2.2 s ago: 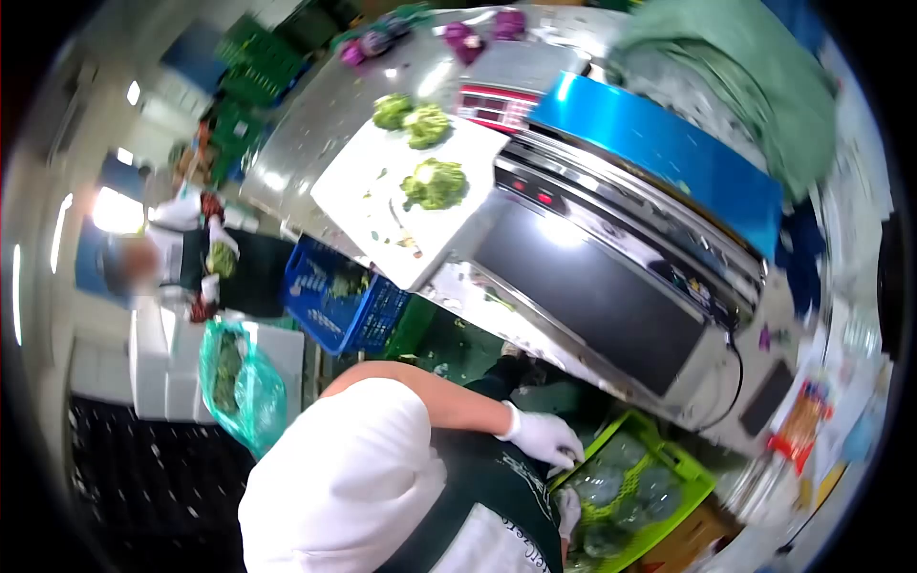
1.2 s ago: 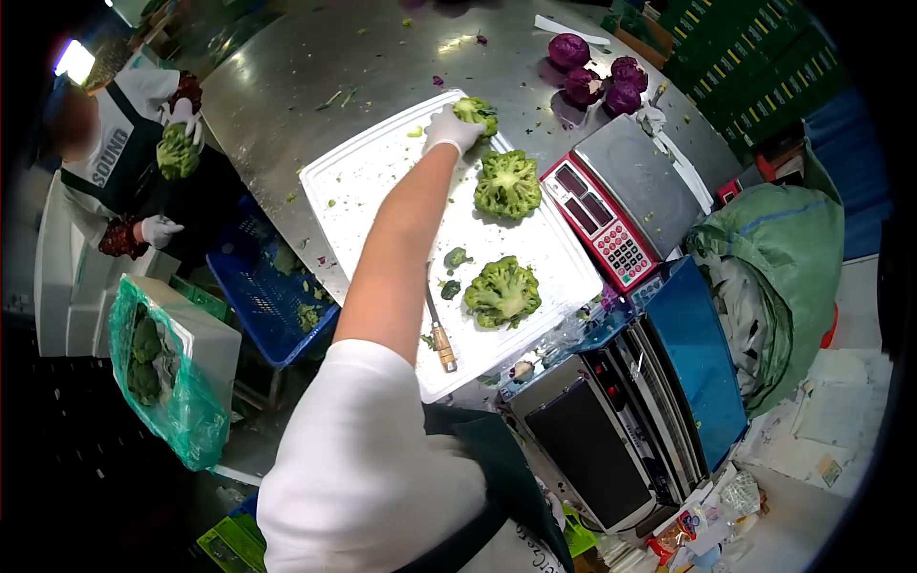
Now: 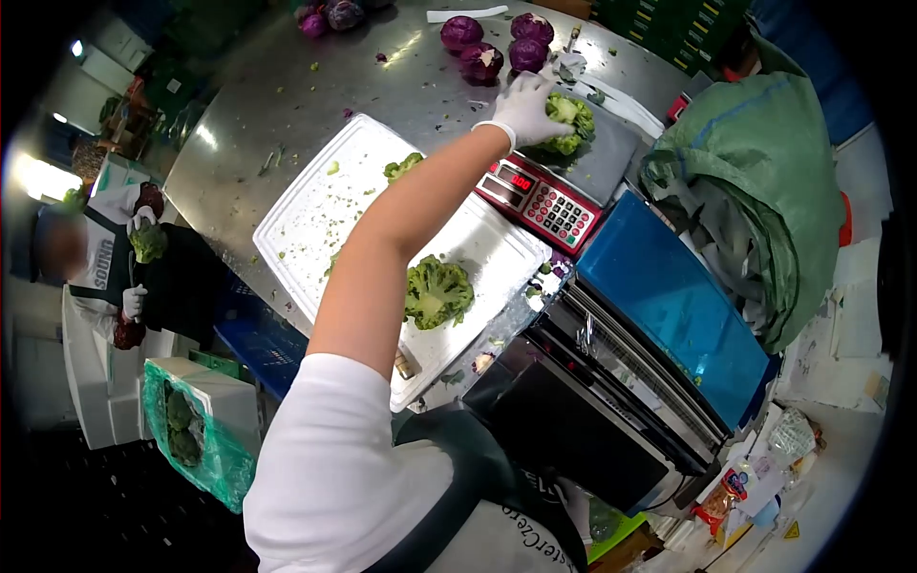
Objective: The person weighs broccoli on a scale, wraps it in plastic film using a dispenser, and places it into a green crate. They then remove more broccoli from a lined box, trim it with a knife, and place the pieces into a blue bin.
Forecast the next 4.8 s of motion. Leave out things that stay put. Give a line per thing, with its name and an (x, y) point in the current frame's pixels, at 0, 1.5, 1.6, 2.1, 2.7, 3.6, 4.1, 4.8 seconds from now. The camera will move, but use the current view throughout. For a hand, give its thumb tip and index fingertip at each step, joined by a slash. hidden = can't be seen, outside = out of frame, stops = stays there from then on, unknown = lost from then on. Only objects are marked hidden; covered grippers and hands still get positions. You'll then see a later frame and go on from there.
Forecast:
round broccoli head: (563, 125) (714, 354) stops
clear plastic film sheet: hidden (742, 458) (760, 456) (727, 439) (726, 462) (749, 483) (732, 471) (719, 461)
left hand: (568, 125)/(547, 84) (656, 433)/(662, 431) (640, 359)/(655, 362) (612, 353)/(624, 362) (632, 395)/(634, 392) (638, 378)/(640, 375) (623, 375)/(625, 373) (615, 384)/(618, 383)
right hand: (551, 487)/(557, 476) (702, 481)/(702, 477) (717, 454)/(716, 449) (698, 420)/(697, 418) (708, 519)/(713, 514) (728, 431)/(729, 426) (713, 452)/(717, 440) (687, 406)/(686, 395)

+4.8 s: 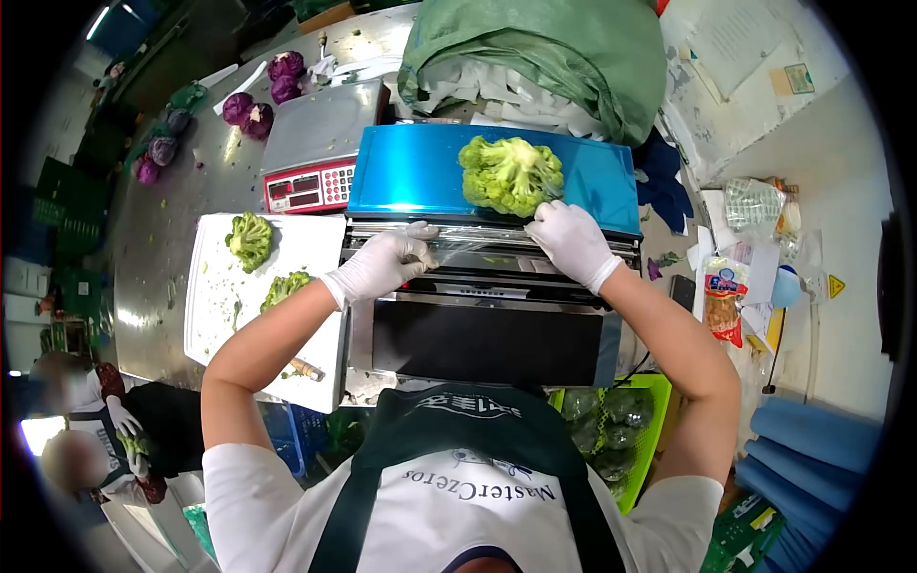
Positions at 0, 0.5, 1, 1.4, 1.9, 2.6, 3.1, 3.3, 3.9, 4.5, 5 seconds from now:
round broccoli head: (510, 175) (510, 175) (479, 367) (490, 364) (490, 364) (490, 364) (490, 364) (490, 364) (490, 364) (473, 374) (475, 126)
blue film dispenser lid: (494, 175) (494, 175) (494, 175) (493, 172) (491, 156) (492, 98) (492, 98) (492, 98) (492, 98) (495, 96) (491, 175)
clear plastic film sheet: (484, 246) (418, 251) (418, 251) (418, 251) (418, 251) (495, 142) (462, 274) (467, 289) (467, 244) stops
left hand: (427, 269)/(431, 266) (465, 198)/(451, 152) (453, 398)/(453, 330) (357, 225)/(345, 203) (348, 182)/(336, 164) (448, 160)/(422, 146) (411, 297)/(408, 292) (413, 324)/(412, 320) (458, 353)/(472, 306) (458, 399)/(485, 320) (479, 129)/(458, 87)
right hand: (536, 241)/(527, 232) (543, 197)/(568, 161) (525, 377)/(526, 344) (624, 242)/(641, 230) (647, 207)/(667, 211) (581, 143)/(580, 144) (570, 320)/(567, 310) (555, 335)/(552, 326) (631, 416)/(624, 418) (593, 159)/(596, 124) (572, 254)/(574, 231)

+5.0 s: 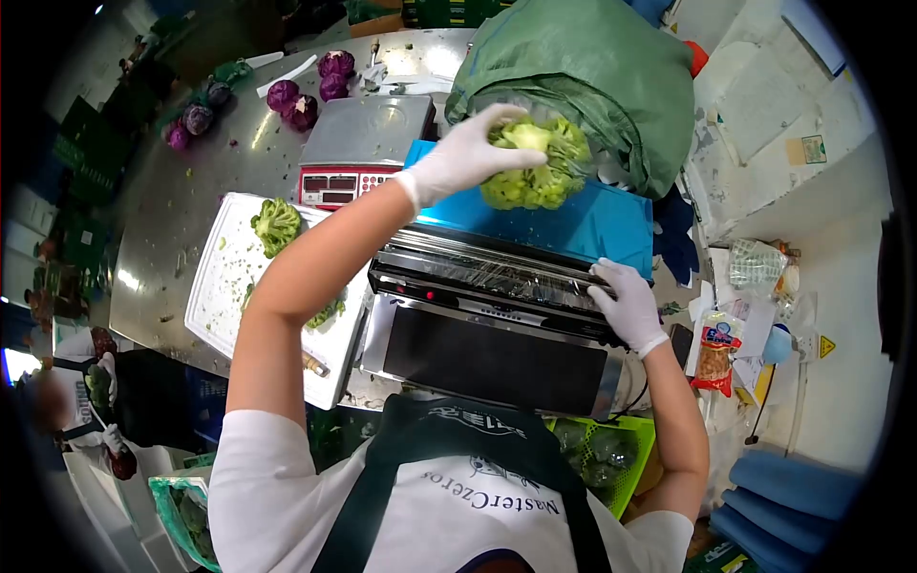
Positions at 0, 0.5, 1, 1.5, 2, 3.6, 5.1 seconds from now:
round broccoli head: (534, 162) (553, 196) (553, 196) (553, 191) (528, 332) (444, 469) (565, 473)
clear plastic film sheet: (502, 265) (528, 268) (530, 289) (536, 210) (525, 325) (447, 468) (566, 473)
left hand: (540, 165)/(521, 123) (469, 244)/(494, 233) (459, 292)/(465, 292) (506, 197)/(543, 156) (476, 361)/(500, 316) (470, 434)/(477, 438) (521, 473)/(518, 456)
right hand: (592, 290)/(596, 269) (599, 291)/(588, 282) (600, 327)/(597, 324) (585, 221)/(585, 177) (561, 366)/(551, 325) (458, 456)/(439, 441) (565, 490)/(591, 481)

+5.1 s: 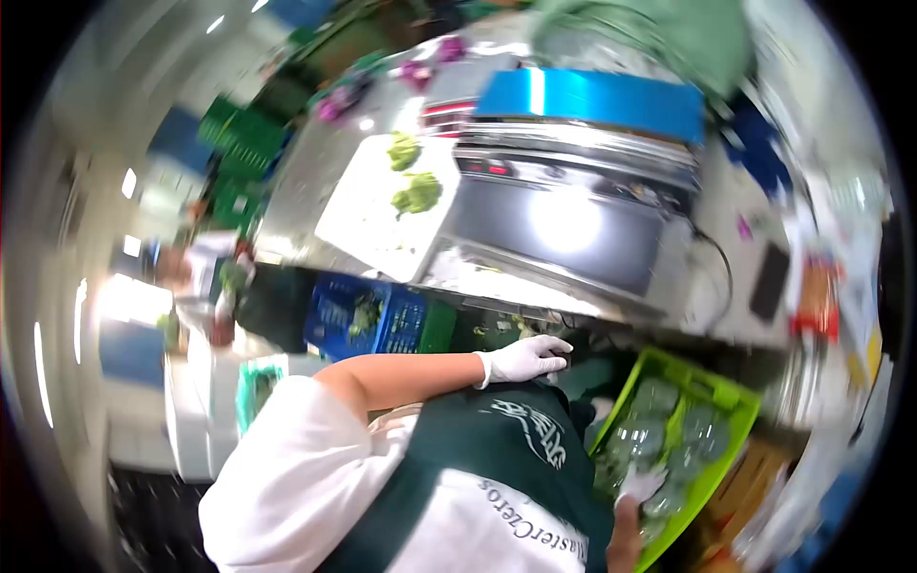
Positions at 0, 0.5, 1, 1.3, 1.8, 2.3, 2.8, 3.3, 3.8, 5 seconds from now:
small broccoli head: (404, 150) (404, 150) (398, 141) (432, 76) (436, 83) (436, 83) (455, 76) (538, 39) (580, 54) (546, 88)
broccoli head with thick stalk: (418, 192) (418, 192) (418, 192) (418, 192) (418, 192) (416, 186) (404, 183) (413, 80) (427, 70) (533, 32)
left hand: (560, 361)/(566, 349) (388, 205)/(383, 203) (394, 138)/(384, 139) (427, 83)/(414, 72) (363, 98)/(360, 94) (410, 193)/(399, 166) (377, 175)/(395, 171) (401, 79)/(403, 78) (403, 51)/(402, 49) (538, 47)/(538, 26)
right hand: (633, 464)/(667, 462) (607, 376)/(629, 370) (592, 309)/(614, 308) (603, 295)/(623, 298) (658, 270)/(678, 278) (434, 68)/(434, 51) (455, 65)/(453, 57) (532, 18)/(535, 11) (579, 32)/(581, 18) (539, 75)/(565, 67)

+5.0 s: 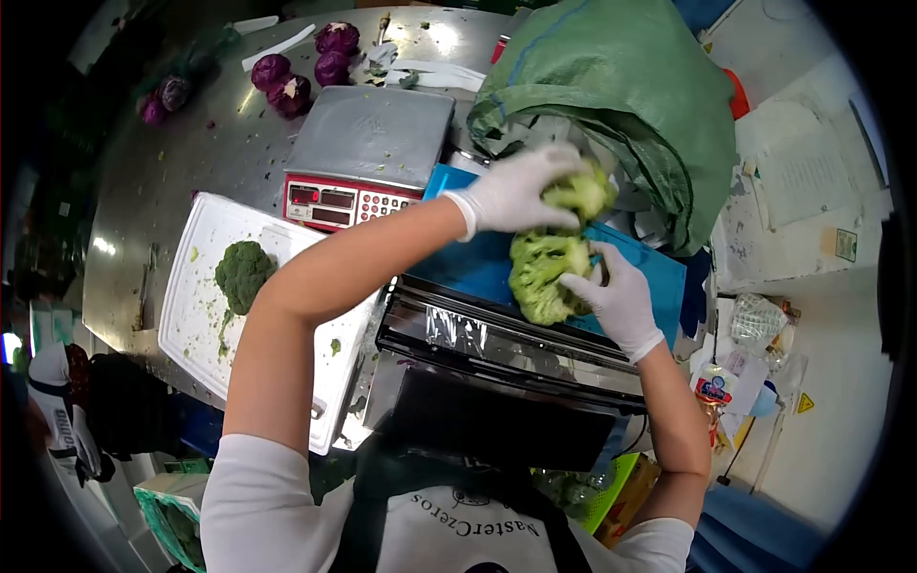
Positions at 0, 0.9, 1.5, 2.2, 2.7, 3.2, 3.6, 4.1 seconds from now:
small broccoli head: (549, 275) (549, 287) (551, 287) (588, 319) (586, 322) (571, 317) stops
broccoli head with thick stalk: (579, 189) (599, 215) (604, 232) (597, 241) (593, 243) stops
left hand: (571, 214)/(576, 160) (583, 228)/(619, 177) (549, 312)/(530, 252) (596, 337)/(580, 310) (592, 333)/(597, 231) (579, 328)/(594, 222) (577, 281)/(582, 208) (472, 335)/(498, 337)
right hand: (564, 282)/(589, 255) (609, 255)/(628, 201) (612, 256)/(632, 224) (605, 271)/(630, 243) (600, 282)/(618, 247) (606, 283)/(623, 249) (621, 281)/(630, 252) (611, 370)/(599, 366)

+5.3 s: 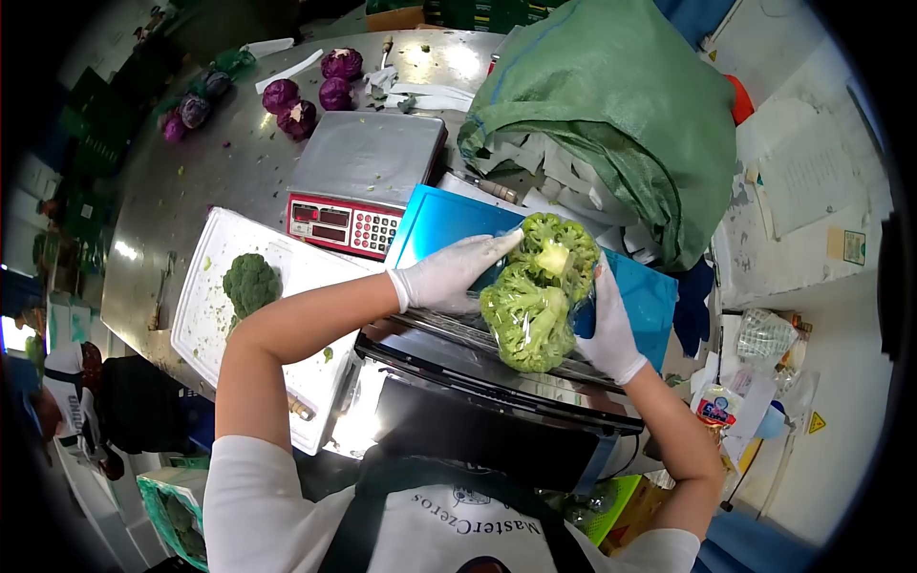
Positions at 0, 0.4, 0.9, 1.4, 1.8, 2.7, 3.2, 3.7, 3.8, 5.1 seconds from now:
small broccoli head: (527, 321) (547, 368) (454, 500) (441, 509) (446, 514) (412, 533) (394, 543) (466, 560) (482, 562) (560, 501)
broccoli head with thick stalk: (553, 255) (554, 319) (469, 455) (452, 469) (457, 474) (459, 556) (442, 569) outside outside (576, 485)
clear plastic film sheet: (533, 298) (538, 341) (466, 473) (456, 489) (448, 493) (445, 550) (419, 554) (476, 568) (492, 567) (566, 492)
left hand: (493, 300)/(524, 234) (493, 369)/(511, 315) (422, 452)/(428, 483) (390, 459)/(401, 471) (343, 436)/(349, 455) (456, 531)/(489, 517) (429, 563)/(430, 533) outside/(490, 550) (496, 570)/(510, 550) (545, 500)/(557, 476)
right hand: (569, 320)/(599, 261) (547, 423)/(570, 333) (491, 484)/(470, 477) (537, 513)/(533, 505) (560, 519)/(551, 524) outside (430, 499)/(434, 498) (468, 561)/(464, 544) (488, 557)/(482, 541) (568, 512)/(556, 513)

